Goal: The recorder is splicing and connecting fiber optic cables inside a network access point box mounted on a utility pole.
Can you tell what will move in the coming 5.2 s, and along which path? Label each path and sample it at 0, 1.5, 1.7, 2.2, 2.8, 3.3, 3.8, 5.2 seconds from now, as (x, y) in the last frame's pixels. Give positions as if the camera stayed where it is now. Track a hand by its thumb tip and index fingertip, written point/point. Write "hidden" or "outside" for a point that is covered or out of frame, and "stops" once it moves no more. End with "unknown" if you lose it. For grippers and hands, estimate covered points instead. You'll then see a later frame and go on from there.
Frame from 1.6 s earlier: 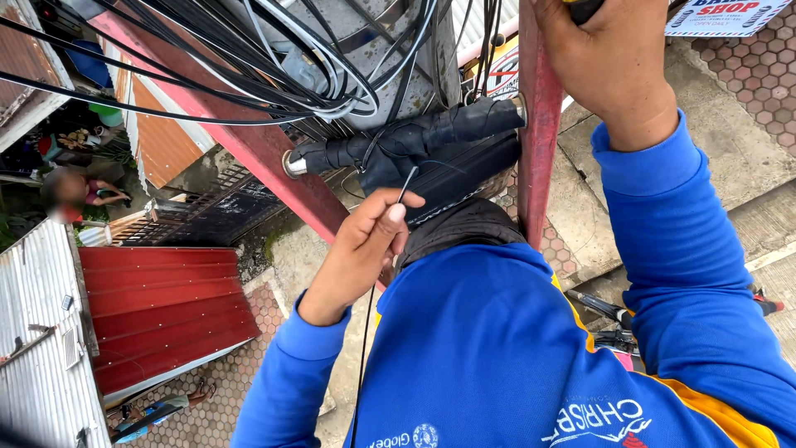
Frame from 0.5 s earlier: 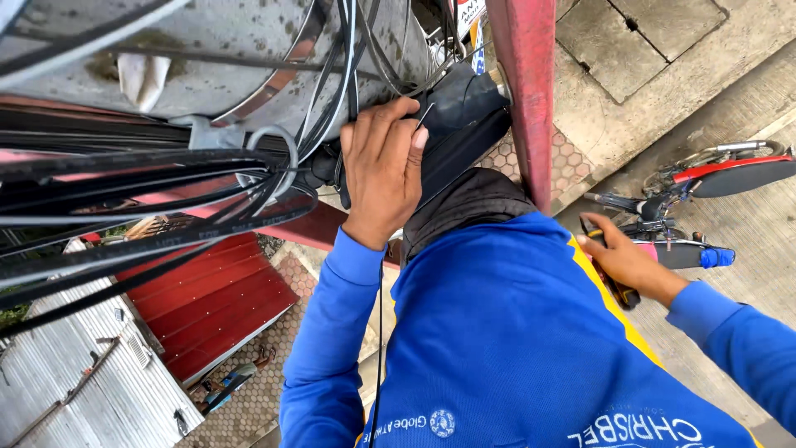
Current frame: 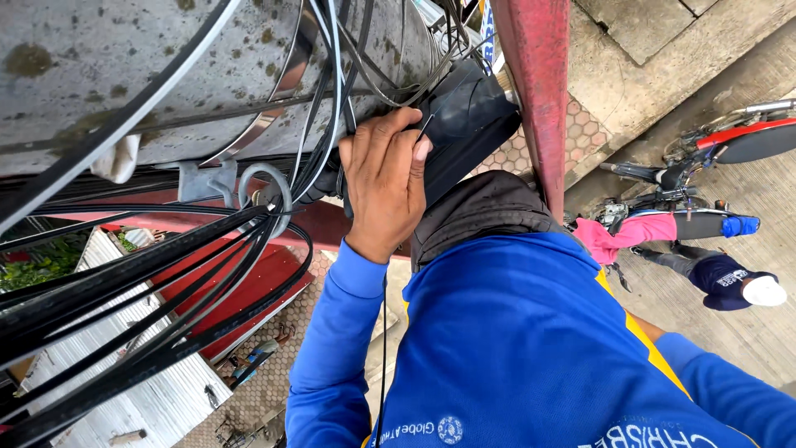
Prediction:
thin black fiber optic cable: (384, 305) (424, 196) (421, 201) (421, 206) (459, 192) (465, 193) (470, 189) (425, 298)
left hand: (429, 144)/(423, 138) (454, 189)/(456, 167) (458, 195)/(457, 176) (459, 201)/(458, 183) (458, 202)/(457, 184) (461, 202)/(460, 187) (467, 200)/(468, 186) (487, 124)/(481, 122)
right hand: (619, 317)/(607, 294) (539, 224)/(550, 201) (536, 220)/(549, 197) (529, 221)/(551, 205) (526, 221)/(553, 203) (524, 227)/(556, 207) (531, 229)/(559, 209) (576, 331)/(563, 329)

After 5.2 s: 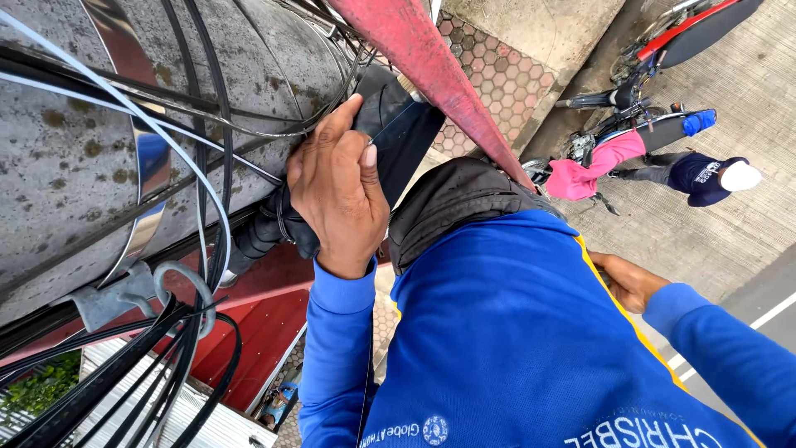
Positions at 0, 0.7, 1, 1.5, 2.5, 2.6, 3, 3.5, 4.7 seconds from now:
thin black fiber optic cable: (371, 342) (355, 368) (388, 249) (419, 224) (380, 426) (380, 425) (373, 425) (392, 245) (462, 401)
orange fiber stripping tool: hidden hidden hidden hidden hidden hidden (404, 260) (364, 221) (326, 250)
left hand: (370, 142)/(364, 141) (366, 177)/(357, 176) (401, 236)/(391, 228) (415, 234)/(411, 219) (376, 257)/(380, 249) (377, 256)/(380, 250) (370, 271)/(354, 261) (377, 245)/(364, 229) (321, 286)/(310, 231)
right hand: (578, 271)/(566, 273) (570, 225)/(577, 226) (462, 214)/(439, 198) (448, 202)/(440, 201) (406, 244)/(401, 240) (403, 242)/(398, 238) (413, 270)/(402, 263) (388, 272)/(384, 252) (528, 240)/(543, 215)

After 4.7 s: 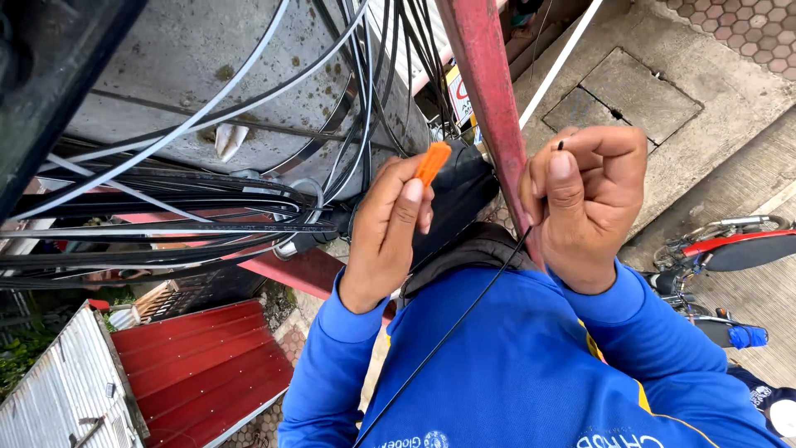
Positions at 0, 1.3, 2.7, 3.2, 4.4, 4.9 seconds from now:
thin black fiber optic cable: (485, 289) (468, 298) (474, 294) (483, 292) (480, 280) (483, 280)
orange fiber stripping tool: (430, 165) (403, 182) (428, 185) (438, 186) (464, 187) (438, 197)
left hand: (417, 185)/(425, 153) (394, 201)/(404, 159) (420, 204)/(432, 177) (438, 206)/(446, 185) (444, 186)/(455, 169) (457, 195)/(453, 183)
right hand: (567, 155)/(577, 148) (508, 227)/(512, 213) (498, 215)/(511, 203) (490, 206)/(492, 191) (498, 211)/(505, 196) (534, 218)/(534, 211)

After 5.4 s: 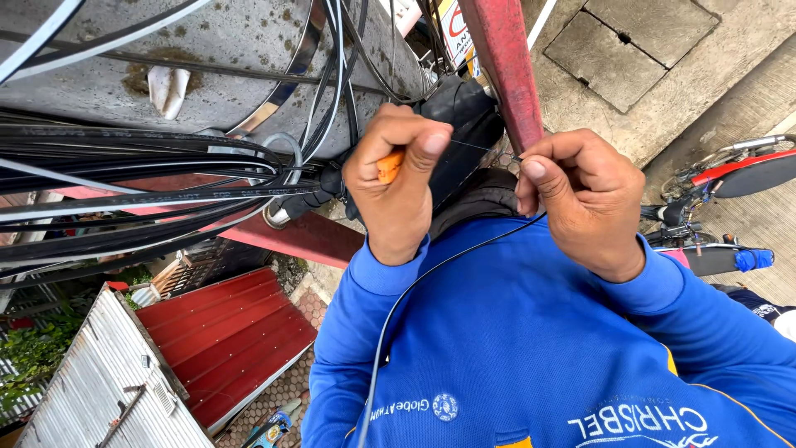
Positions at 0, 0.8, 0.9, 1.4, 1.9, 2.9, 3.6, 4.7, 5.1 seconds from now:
thin black fiber optic cable: (479, 245) (483, 249) (485, 246) (489, 241) (488, 243) (473, 224) (429, 197) (410, 297) (407, 298)
orange fiber stripping tool: (391, 165) (419, 161) (400, 161) (441, 184) (411, 165) (457, 207) (427, 239) (442, 210) (447, 206)
left hand: (455, 137)/(451, 143) (486, 131)/(477, 136) (458, 118)/(454, 130) (498, 161)/(498, 145) (475, 136)/(472, 144) (479, 187)/(454, 156) (436, 237)/(431, 218) (454, 209)/(441, 204) (458, 208)/(443, 206)
right hand: (529, 164)/(528, 163) (531, 160)/(527, 161) (532, 161)/(532, 159) (535, 166)/(552, 156) (532, 167)/(543, 158) (559, 79)/(544, 85) (476, 204)/(464, 196) (505, 219)/(485, 209) (514, 213)/(497, 204)

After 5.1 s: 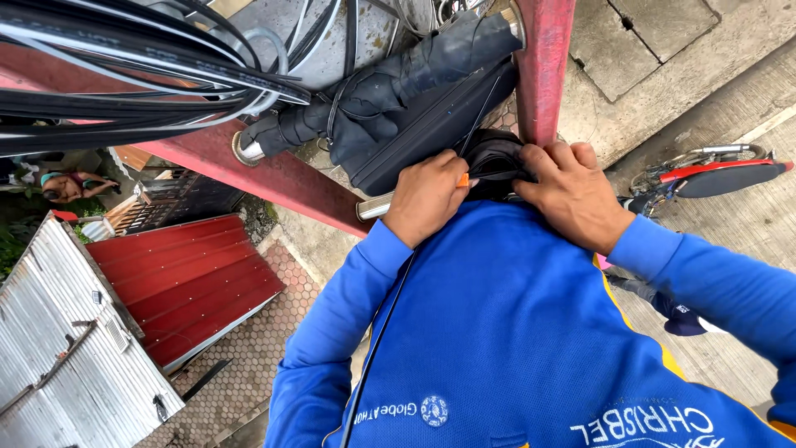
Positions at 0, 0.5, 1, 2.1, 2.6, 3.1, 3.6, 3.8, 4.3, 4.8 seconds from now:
thin black fiber optic cable: (407, 271) (395, 270) (399, 260) (376, 271) (408, 270) (409, 266) (412, 281) (412, 280) (419, 277) (423, 280)
orange fiber stripping tool: (463, 180) (455, 182) (451, 178) (450, 217) (470, 188) (458, 182) (460, 196) (448, 188) (455, 184) (456, 191)
small clear plastic packet: hidden hidden hidden hidden hidden hidden (504, 183) (496, 173) (489, 197) (490, 196)
green and white fiber connector: hidden hidden hidden hidden hidden hidden (498, 183) (491, 172) (481, 201) (486, 203)
left hand: (474, 183)/(458, 180) (470, 185)/(453, 180) (456, 187)/(456, 181) (457, 209)/(458, 208) (474, 187)/(468, 176) (474, 180)/(466, 176) (506, 203)/(503, 172) (493, 185)/(492, 168) (494, 179)/(494, 169) (494, 190)/(493, 178)
right hand: (531, 197)/(515, 186) (522, 197)/(520, 190) (488, 221)/(479, 214) (515, 181)/(511, 168) (506, 193)/(502, 183) (507, 193)/(511, 186) (516, 191)/(516, 169) (517, 181)/(515, 166) (507, 184)/(510, 175) (518, 186)/(497, 168)

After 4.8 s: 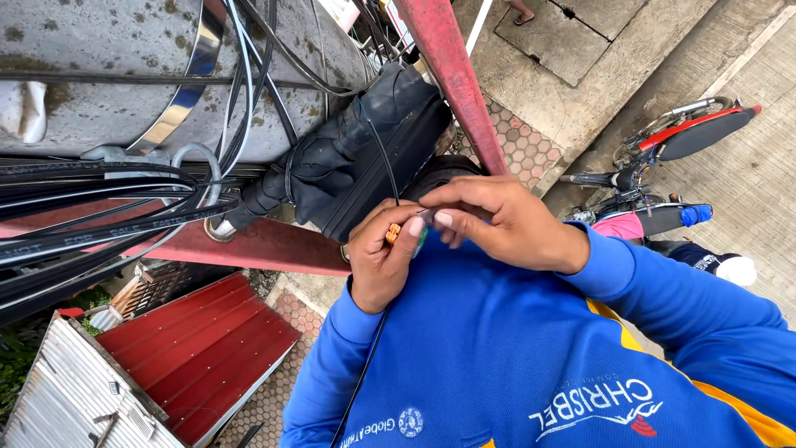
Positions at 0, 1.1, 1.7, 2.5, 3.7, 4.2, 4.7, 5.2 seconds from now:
thin black fiber optic cable: (381, 324) (378, 326) (380, 325) (372, 355) (371, 345) (365, 349) (368, 349) (374, 336)
orange fiber stripping tool: (392, 233) (392, 219) (382, 230) (396, 232) (354, 249) (348, 260) (350, 259) (392, 236)
small clear plastic packet: (423, 230) (420, 231) (412, 249) (422, 196) (395, 209) (392, 221) (391, 224) (427, 214)
green and white fiber connector: (420, 238) hidden (411, 243) (427, 196) (414, 202) (426, 176) (439, 174) (437, 189)
left hand: (426, 223)/(423, 211) (418, 208)/(410, 209) (407, 216)/(401, 209) (425, 221)/(402, 186) (391, 227)/(369, 212) (384, 240)/(362, 225) (386, 238)/(366, 224) (422, 225)/(410, 210)
right hand: (442, 217)/(421, 203) (423, 206)/(431, 220) (424, 232)/(420, 221) (451, 154)/(434, 168) (434, 196)/(415, 193) (424, 180)/(406, 193) (446, 192)/(417, 182) (440, 200)/(429, 200)

